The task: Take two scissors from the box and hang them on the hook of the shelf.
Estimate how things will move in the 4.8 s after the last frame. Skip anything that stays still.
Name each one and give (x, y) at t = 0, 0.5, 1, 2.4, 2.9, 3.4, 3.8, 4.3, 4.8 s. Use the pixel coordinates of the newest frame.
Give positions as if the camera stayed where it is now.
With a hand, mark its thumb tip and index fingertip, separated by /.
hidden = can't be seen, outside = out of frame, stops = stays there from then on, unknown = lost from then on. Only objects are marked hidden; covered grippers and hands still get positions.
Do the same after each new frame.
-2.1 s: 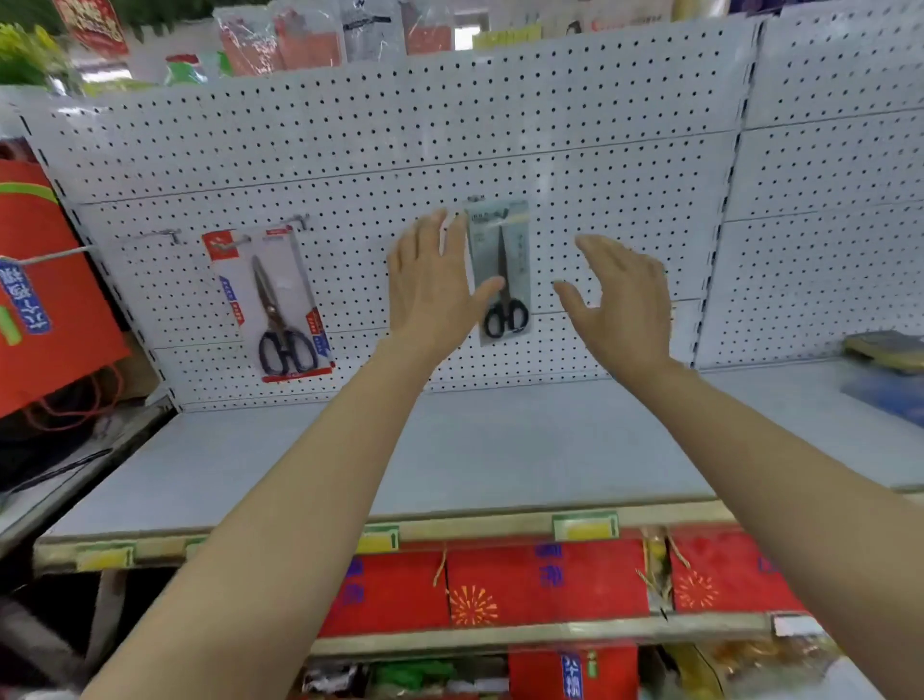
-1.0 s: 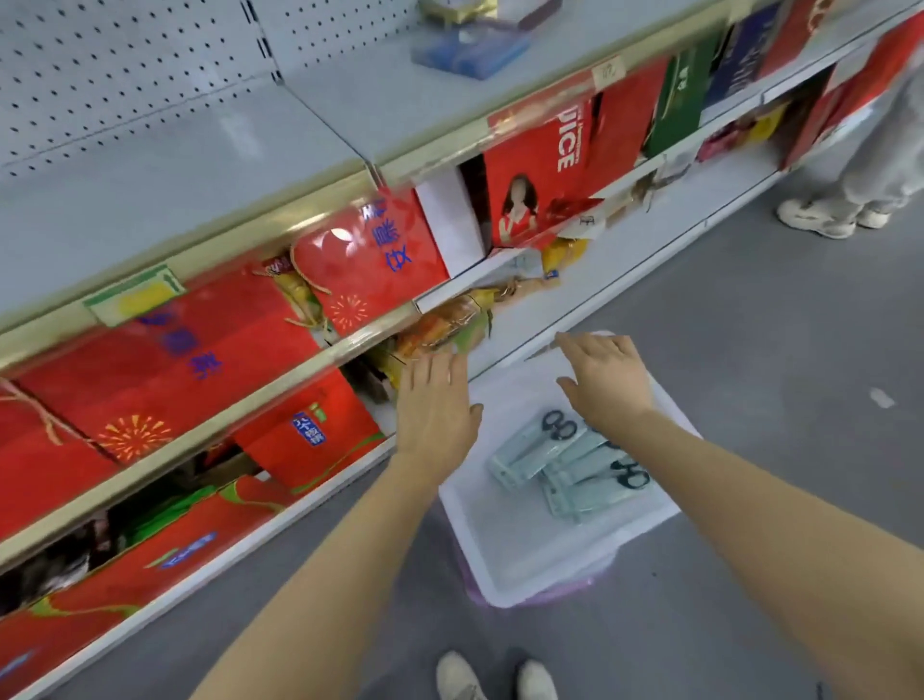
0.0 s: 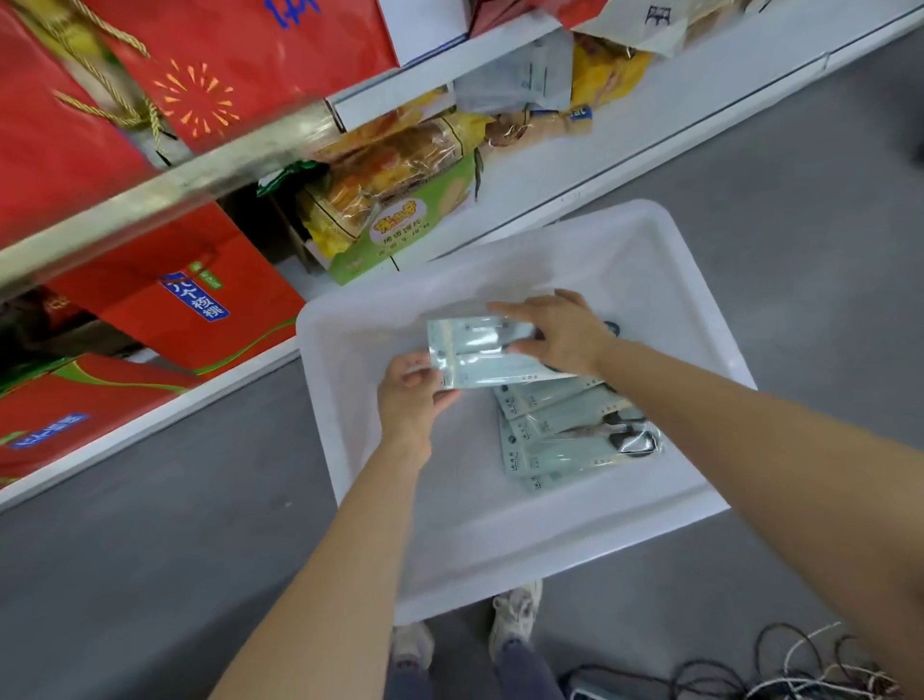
black-handled scissors in pale green pack: (494, 351) (553, 331) (533, 360) hidden hidden hidden hidden hidden hidden
black-handled scissors in pale green pack: hidden (530, 384) (441, 367) hidden hidden hidden hidden hidden hidden
left hand: (440, 373)/(433, 364) (551, 396)/(501, 406) (453, 372)/(446, 376) unknown
right hand: (508, 342)/(493, 301) (564, 309)/(551, 289) (553, 340)/(536, 322) unknown

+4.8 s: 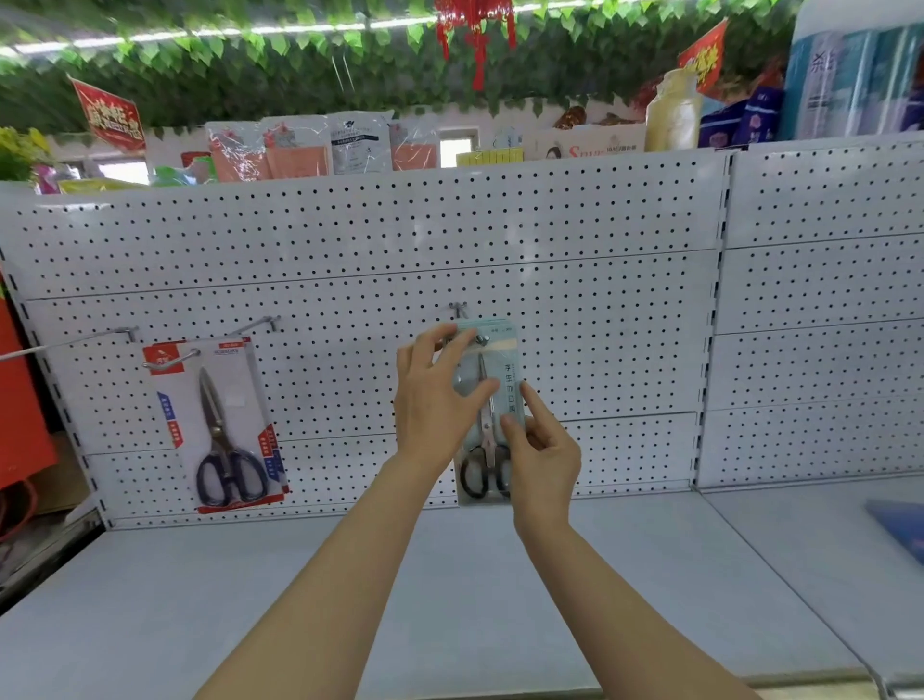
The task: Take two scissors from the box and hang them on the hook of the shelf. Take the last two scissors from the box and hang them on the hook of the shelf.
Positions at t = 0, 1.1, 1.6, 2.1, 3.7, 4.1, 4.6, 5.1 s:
black-handled scissors in pale green pack: (489, 413) (471, 389) stops
left hand: (495, 378)/(473, 328) (600, 635)/(551, 533) outside unknown
right hand: (508, 417)/(522, 380) (774, 636)/(791, 557) outside unknown

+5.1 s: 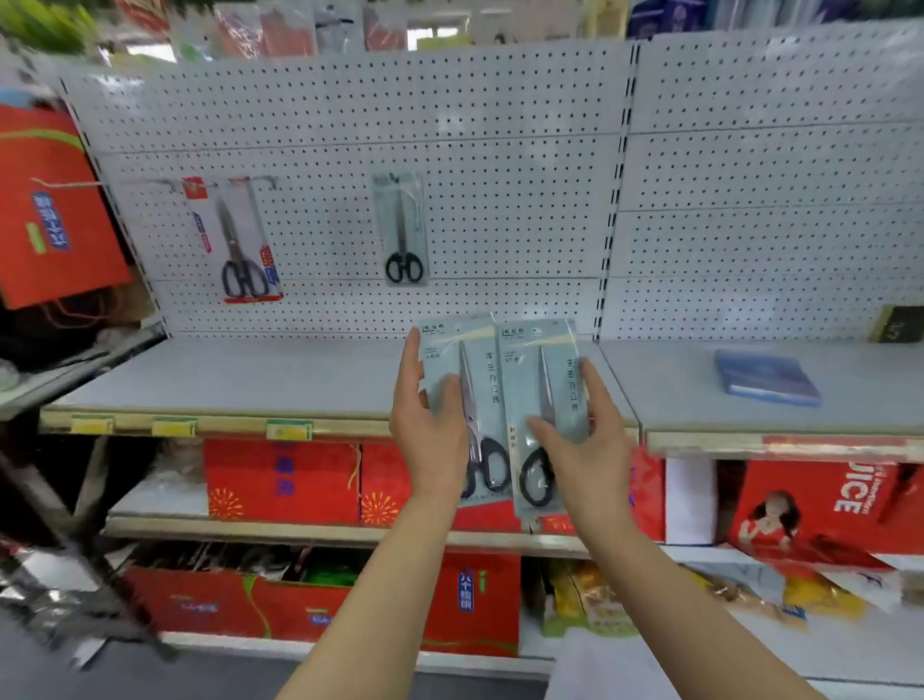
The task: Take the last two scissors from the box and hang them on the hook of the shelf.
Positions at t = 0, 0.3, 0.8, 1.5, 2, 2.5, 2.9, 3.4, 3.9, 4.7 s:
black-handled scissors in pale green pack: (546, 416) (471, 324) (414, 243) (414, 225) (390, 221) (393, 219) (391, 218) stops
black-handled scissors in pale green pack: (466, 408) (412, 318) (385, 242) (391, 227) (373, 207) hidden hidden hidden hidden hidden
left hand: (450, 376)/(416, 328) (402, 290)/(368, 241) (378, 222)/(353, 180) (386, 212)/(365, 176) (363, 202)/(355, 178) (404, 211)/(388, 175) (402, 212)/(389, 174) (389, 232)/(374, 193) (382, 322)/(376, 293) (564, 689)/(567, 640)
right hand: (532, 418)/(582, 356) (469, 332)/(518, 273) (421, 253)/(463, 203) (421, 243)/(455, 196) (397, 238)/(427, 195) (395, 238)/(427, 204) (402, 247)/(427, 209) (419, 250)/(440, 216) (459, 325)/(479, 289) outside

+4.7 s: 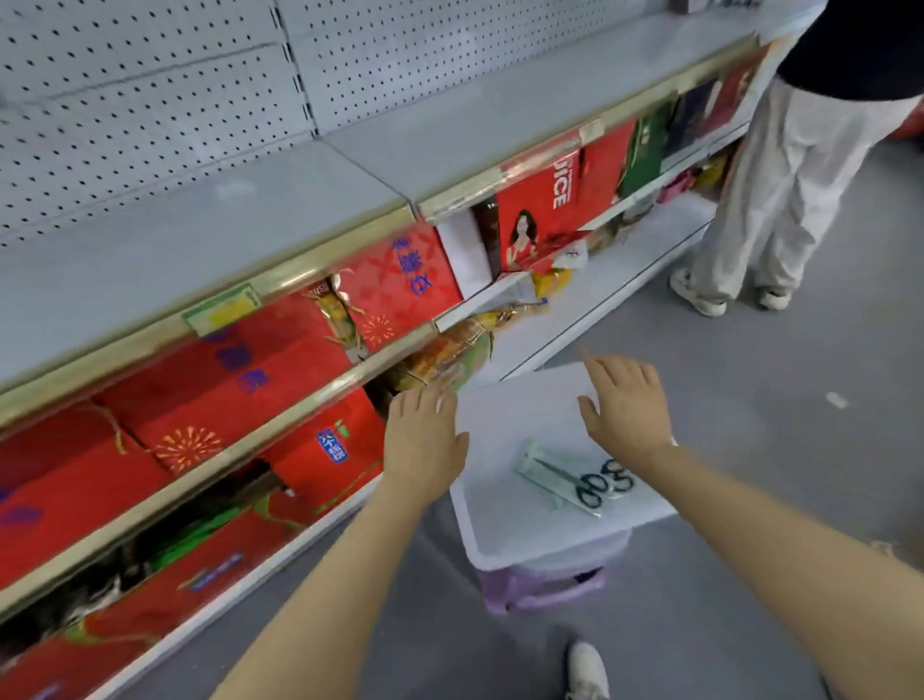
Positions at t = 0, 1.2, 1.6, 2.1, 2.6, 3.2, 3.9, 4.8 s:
black-handled scissors in pale green pack: (560, 479) (569, 441) (586, 414) (583, 418) (515, 355) (287, 239) outside outside
black-handled scissors in pale green pack: (612, 478) (571, 484) (585, 481) (569, 463) (472, 381) (165, 249) outside outside
left hand: (465, 434)/(448, 403) (578, 490)/(548, 508) (575, 484)/(535, 498) (553, 466)/(543, 466) (443, 361)/(423, 361) (119, 182)/outside outside outside
right hand: (587, 408)/(591, 368) (579, 470)/(583, 428) (597, 445)/(604, 396) (586, 447)/(598, 399) (507, 382)/(523, 316) (270, 280)/(310, 161) outside outside

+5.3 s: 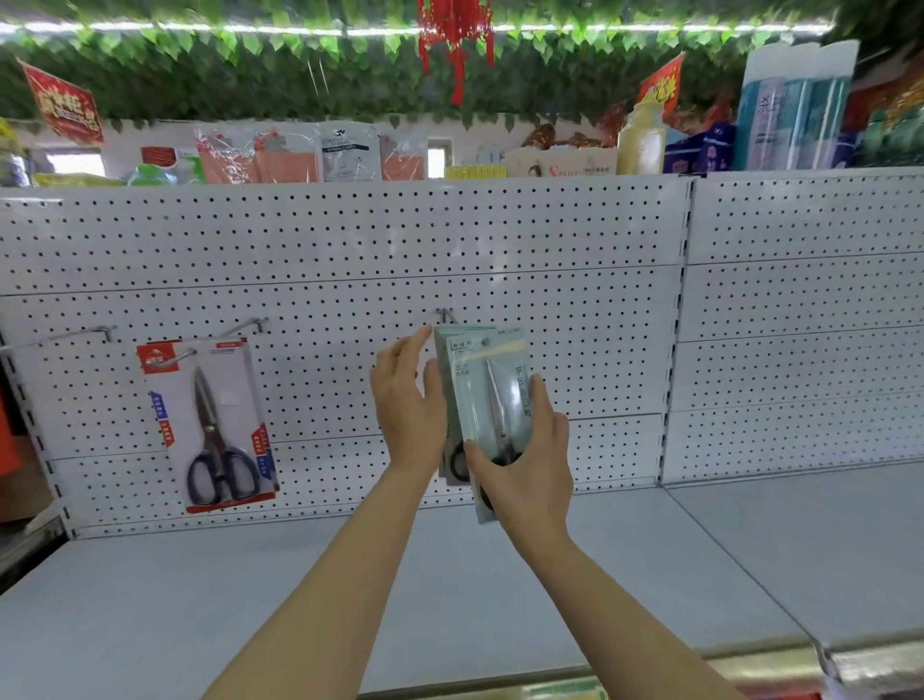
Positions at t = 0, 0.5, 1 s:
left hand: (434, 357)/(431, 325) (487, 383)/(471, 339) (482, 382)/(469, 339)
right hand: (470, 443)/(537, 373) (446, 433)/(520, 381) (453, 434)/(513, 383)

